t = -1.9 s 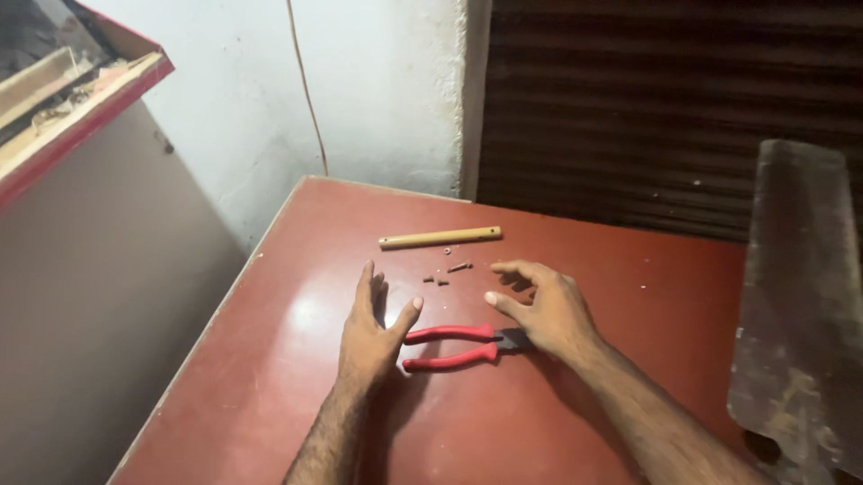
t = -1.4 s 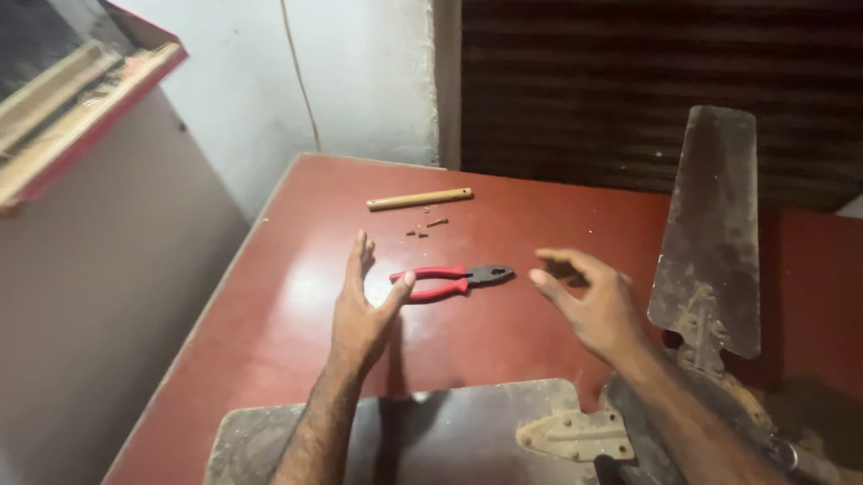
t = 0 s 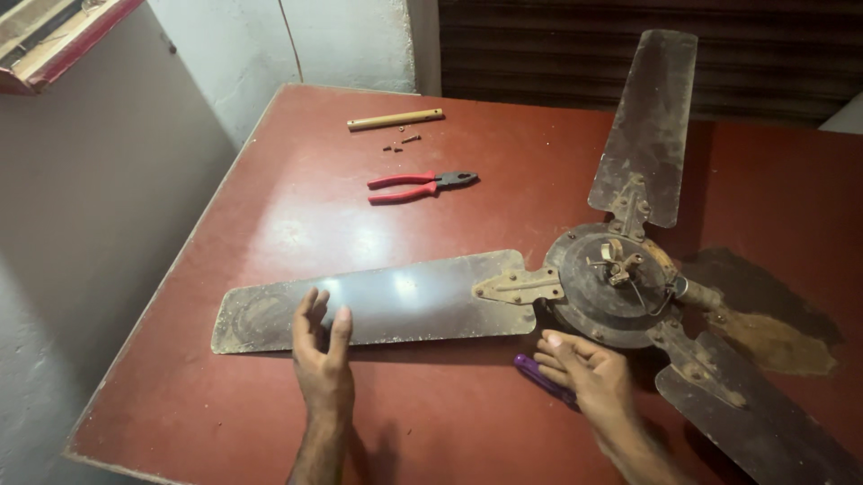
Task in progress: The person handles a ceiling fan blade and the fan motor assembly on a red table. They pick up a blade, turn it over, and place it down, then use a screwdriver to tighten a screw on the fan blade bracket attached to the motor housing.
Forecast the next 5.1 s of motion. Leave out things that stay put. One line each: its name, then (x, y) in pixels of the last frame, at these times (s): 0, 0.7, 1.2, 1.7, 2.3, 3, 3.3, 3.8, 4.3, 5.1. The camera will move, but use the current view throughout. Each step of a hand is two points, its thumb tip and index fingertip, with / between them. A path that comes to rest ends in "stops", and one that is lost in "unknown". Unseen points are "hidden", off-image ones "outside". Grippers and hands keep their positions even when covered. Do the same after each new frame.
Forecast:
detached brown fan blade with gold pattern: (384, 304) (376, 311) (380, 315) (433, 278) (517, 248) (533, 242) (548, 242) (564, 232) (549, 245) (524, 295)
left hand: (345, 311)/(313, 289) (308, 324)/(287, 305) (238, 339)/(204, 339) (204, 321)/(172, 309) (277, 255)/(280, 238) (277, 239)/(280, 220) (268, 228)/(276, 218) (227, 242)/(263, 231) (237, 270)/(242, 213) (223, 265)/(231, 211)
right hand: (555, 338)/(549, 336) (529, 323)/(515, 323) (539, 328)/(521, 329) (609, 307)/(589, 305) (686, 265)/(681, 237) (718, 261)/(725, 229) (751, 249)/(739, 242) (802, 236)/(761, 245) (762, 256)/(758, 213) (707, 305)/(671, 289)

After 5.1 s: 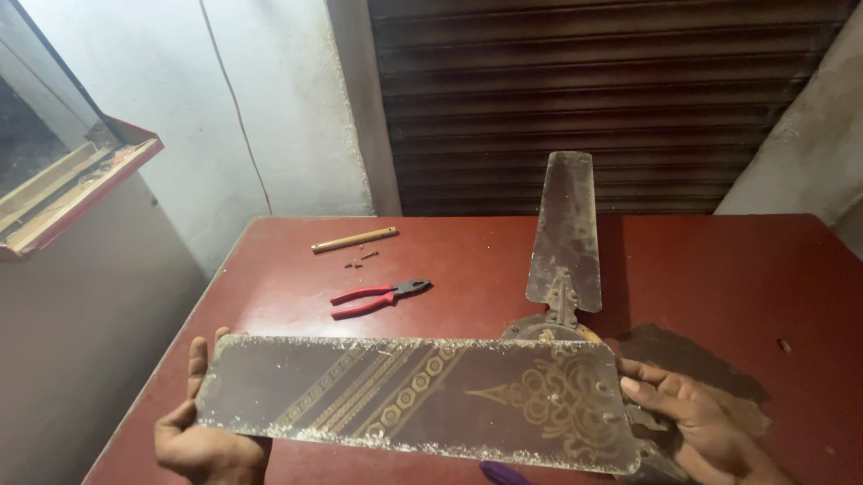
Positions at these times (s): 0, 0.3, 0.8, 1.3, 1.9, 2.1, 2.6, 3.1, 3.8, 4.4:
detached brown fan blade with gold pattern: (425, 396) (418, 349) (424, 332) (420, 307) (468, 333) (473, 358) (481, 379) (518, 353) (503, 354) (486, 359)
left hand: (190, 393)/(200, 339) (217, 370)/(274, 333) (442, 398)/(426, 362) (401, 384)/(394, 349) (391, 378)/(409, 356) (389, 385)/(408, 369) (390, 392)/(405, 382) (291, 361)/(338, 349) (315, 401)/(325, 375) (312, 385)/(291, 349)
right hand: (629, 379)/(601, 368) (623, 394)/(598, 373) (536, 437)/(523, 414) (527, 447)/(516, 423) (510, 386)/(494, 374) (508, 383)/(494, 390) (509, 402)/(500, 420) (531, 369)/(519, 386) (616, 343)/(591, 331) (680, 341)/(666, 316)

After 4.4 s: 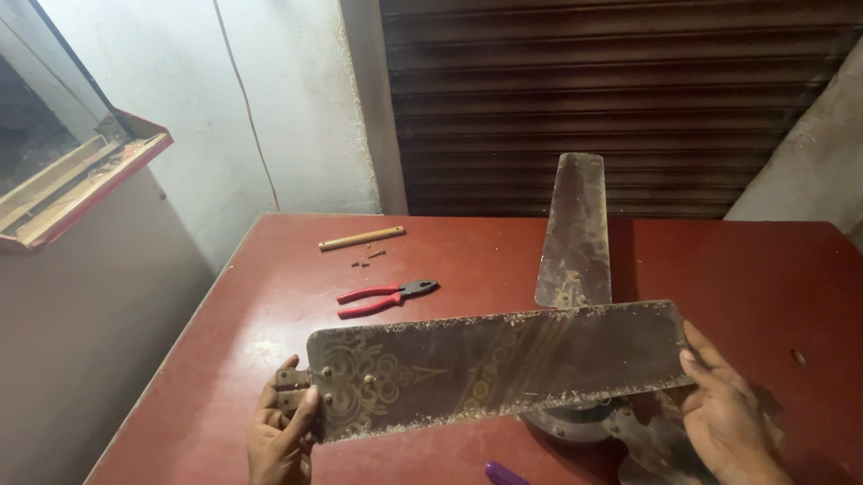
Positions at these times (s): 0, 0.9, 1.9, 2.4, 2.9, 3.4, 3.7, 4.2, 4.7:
detached brown fan blade with gold pattern: (492, 368) (511, 377) (472, 377) (510, 358) (541, 309) (501, 328) (308, 345) (263, 376) (317, 382)
left hand: (316, 389)/(296, 352) (250, 384)/(269, 341) (258, 418)/(236, 378) (286, 412)/(280, 372) (484, 411)/(436, 317) (446, 363)/(403, 304) (409, 364)/(388, 347) (336, 363)/(315, 340) (344, 379)/(341, 360)
right hand: (691, 355)/(677, 328) (726, 332)/(695, 307) (670, 354)/(647, 339) (579, 373)/(568, 364) (535, 345)/(540, 364) (458, 382)/(490, 320) (413, 420)/(434, 346) (442, 435)/(440, 395) (415, 408)/(420, 386)

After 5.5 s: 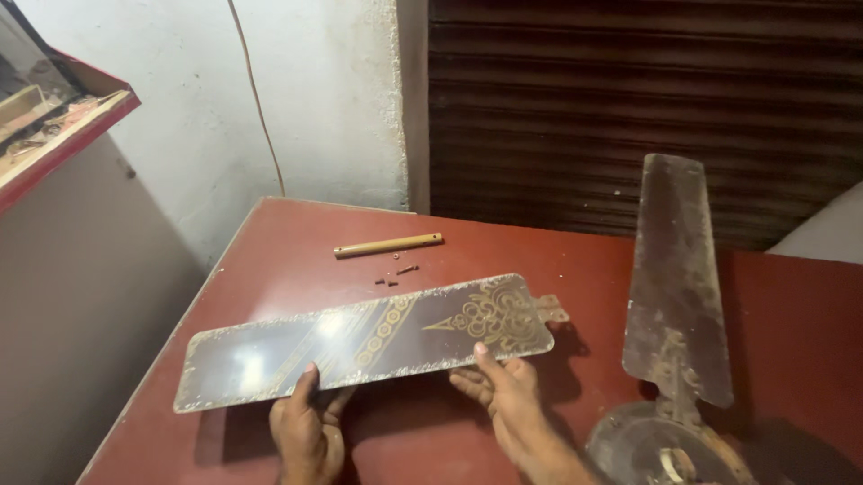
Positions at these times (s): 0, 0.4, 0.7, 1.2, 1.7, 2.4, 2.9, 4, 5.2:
detached brown fan blade with gold pattern: (371, 339) (361, 314) (351, 314) (354, 325) (363, 339) (371, 348) stops
ceiling fan motor with two attached blades: (661, 458) (661, 458) (661, 458) (661, 458) (661, 458) (661, 458) (661, 458) (661, 458) outside
red-handled pliers: outside outside (409, 358) (408, 406) (406, 427) (416, 431) (419, 425) (418, 411) (418, 411)
left hand: (310, 366)/(315, 353) (292, 346)/(292, 331) (294, 345)/(295, 334) (301, 353)/(305, 344) (308, 365)/(309, 354) (296, 390)/(323, 387) (277, 396)/(318, 397) (488, 437)/(489, 406) (621, 484)/(620, 440)
right hand: (480, 346)/(468, 350) (436, 363)/(472, 333) (431, 374)/(450, 341) (430, 426)/(434, 371) (429, 451)/(426, 391) (433, 451)/(433, 389) (439, 444)/(437, 384) outside outside

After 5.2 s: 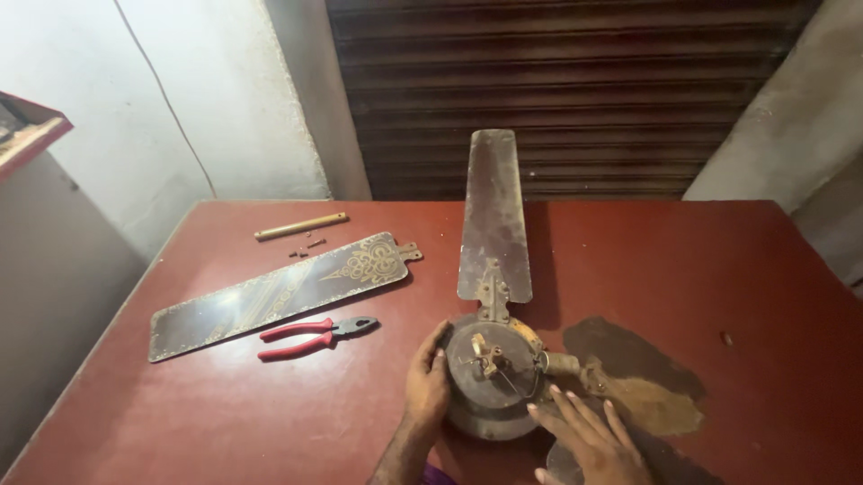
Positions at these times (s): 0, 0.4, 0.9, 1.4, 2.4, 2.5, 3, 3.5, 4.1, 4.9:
left hand: (442, 351)/(445, 325) (436, 364)/(434, 338) (431, 388)/(425, 356) (433, 398)/(424, 365) (414, 317)/(414, 316) (416, 318)/(417, 317) (408, 325)/(409, 326) (405, 346)/(402, 348) (379, 348)/(379, 343) (351, 347)/(359, 343)
right hand: (538, 473)/(529, 400) (552, 465)/(535, 399) (561, 454)/(534, 392) (569, 459)/(541, 395) (493, 426)/(483, 399) (495, 428)/(484, 401) (510, 426)/(493, 406) (526, 432)/(506, 404) (528, 419)/(517, 368) (503, 419)/(511, 344)

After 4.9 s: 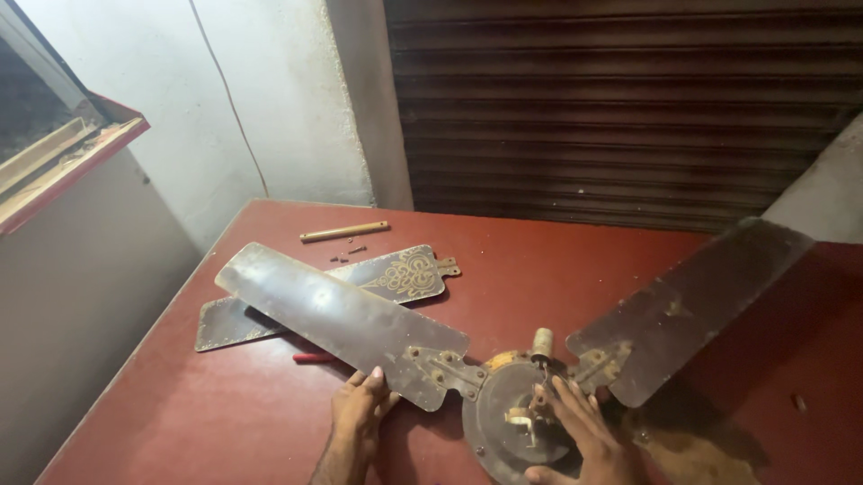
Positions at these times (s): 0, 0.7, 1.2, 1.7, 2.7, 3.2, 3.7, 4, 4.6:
ceiling fan motor with two attached blades: (529, 423) (530, 421) (529, 427) (534, 449) (542, 452) (536, 459) (541, 464) stops
left hand: (377, 369)/(385, 364) (366, 424)/(374, 418) (369, 460)/(380, 459) outside outside outside outside outside outside
right hand: (531, 470)/(546, 387) (544, 480)/(532, 373) (551, 484)/(528, 378) outside/(537, 404) outside/(547, 402) outside outside outside outside

